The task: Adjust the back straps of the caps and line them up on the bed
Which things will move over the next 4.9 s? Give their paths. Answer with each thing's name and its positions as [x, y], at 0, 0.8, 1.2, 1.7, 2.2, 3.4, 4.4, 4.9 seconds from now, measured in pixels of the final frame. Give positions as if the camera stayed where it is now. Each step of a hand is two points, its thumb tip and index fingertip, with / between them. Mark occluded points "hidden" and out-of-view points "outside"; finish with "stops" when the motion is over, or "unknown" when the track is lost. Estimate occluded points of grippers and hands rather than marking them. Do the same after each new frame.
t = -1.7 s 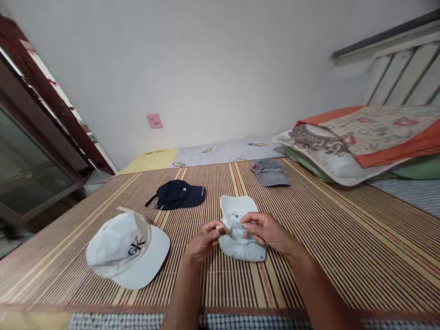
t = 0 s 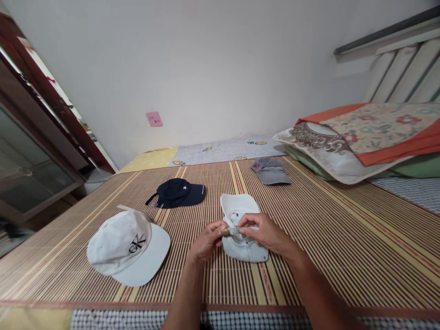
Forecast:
left hand: [226, 225]/[226, 235] [229, 225]/[228, 234] [229, 225]/[227, 233] [228, 224]/[226, 232] [233, 226]/[229, 235] [227, 222]/[224, 232] [232, 228]/[233, 239] [236, 230]/[233, 238]
right hand: [239, 231]/[239, 232] [240, 227]/[241, 230] [240, 227]/[241, 231] [236, 228]/[237, 231] [235, 230]/[235, 230] [254, 224]/[256, 230] [248, 236]/[242, 236] [245, 238]/[240, 239]

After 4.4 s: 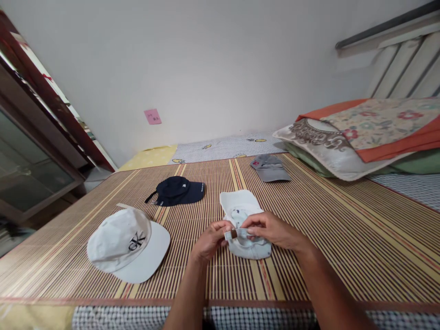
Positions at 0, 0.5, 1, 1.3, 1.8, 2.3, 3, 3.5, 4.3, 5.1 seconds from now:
left hand: [232, 225]/[232, 236] [235, 227]/[232, 235] [233, 226]/[227, 232] [232, 227]/[225, 233] [220, 213]/[229, 223] [225, 222]/[226, 229] [228, 221]/[225, 223] [232, 226]/[231, 229] [232, 225]/[232, 227] [230, 222]/[232, 226]
right hand: [247, 232]/[242, 233] [245, 235]/[239, 236] [255, 229]/[253, 228] [256, 227]/[254, 230] [258, 222]/[257, 227] [259, 221]/[258, 225] [255, 224]/[251, 224] [250, 230]/[247, 229] [249, 224]/[250, 227] [249, 219]/[249, 222]

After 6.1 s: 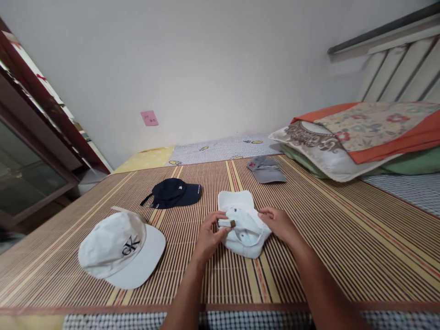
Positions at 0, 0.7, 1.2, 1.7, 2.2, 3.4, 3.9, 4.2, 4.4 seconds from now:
left hand: [228, 227]/[228, 221] [228, 233]/[231, 223] [231, 232]/[229, 230] [234, 234]/[230, 233] [229, 227]/[228, 232] [225, 225]/[225, 237] [221, 221]/[224, 231] [210, 219]/[214, 214] [213, 225]/[216, 211]
right hand: [258, 214]/[258, 213] [260, 214]/[258, 213] [260, 207]/[257, 206] [245, 230]/[246, 230] [247, 218]/[246, 220] [259, 220]/[256, 215] [255, 212]/[249, 212] [266, 213]/[257, 205] [264, 214]/[255, 208]

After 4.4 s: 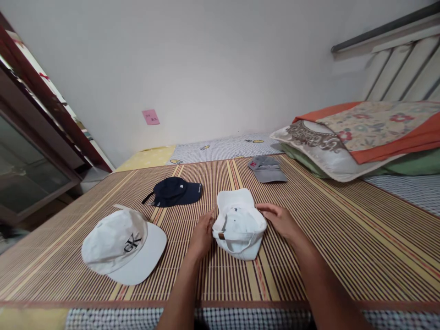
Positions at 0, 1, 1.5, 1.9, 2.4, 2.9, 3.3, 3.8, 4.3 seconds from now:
white cap with polo logo: [239, 225] [237, 226] [228, 222] [233, 237] [241, 242] [245, 242] [241, 242] stops
left hand: [213, 223]/[216, 209] [215, 219]/[221, 218] [199, 216]/[205, 209] [207, 215]/[217, 210] [212, 217]/[221, 212] [204, 215]/[220, 212] [205, 215]/[221, 211] [209, 215]/[222, 212] [213, 218]/[226, 214]
right hand: [264, 213]/[255, 207] [255, 215]/[248, 214] [262, 218]/[255, 216] [255, 206]/[251, 204] [259, 201]/[243, 205] [265, 199]/[244, 200] [263, 200]/[244, 206] [260, 208]/[241, 209] [255, 204]/[235, 206]

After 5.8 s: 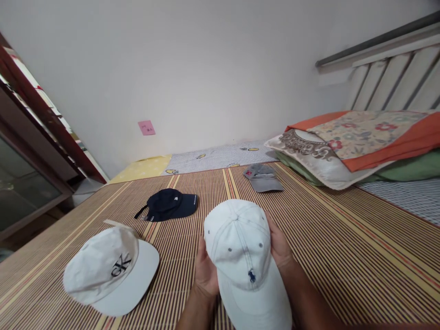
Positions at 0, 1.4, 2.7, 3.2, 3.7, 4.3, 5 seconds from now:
white cap with polo logo: [244, 260] [235, 249] hidden hidden hidden [233, 215] hidden
left hand: [205, 234]/[226, 230] [205, 228]/[206, 227] unknown
right hand: [261, 211]/[244, 210] [257, 217]/[255, 217] [273, 209]/[269, 208] [274, 208]/[269, 207] [273, 207]/[269, 206] stops

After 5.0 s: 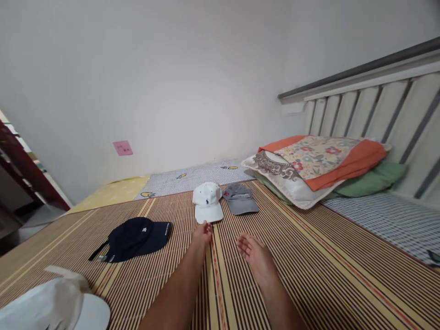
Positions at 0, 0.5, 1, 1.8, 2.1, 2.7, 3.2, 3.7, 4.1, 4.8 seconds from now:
right hand: [244, 234]/[241, 234] [239, 236]/[239, 236] [239, 235]/[237, 236] [237, 236]/[235, 236] [237, 236]/[235, 236] [236, 237]/[234, 238] [236, 237]/[234, 237] [217, 254]/[217, 256] [214, 261]/[214, 262] [217, 261]/[217, 261]

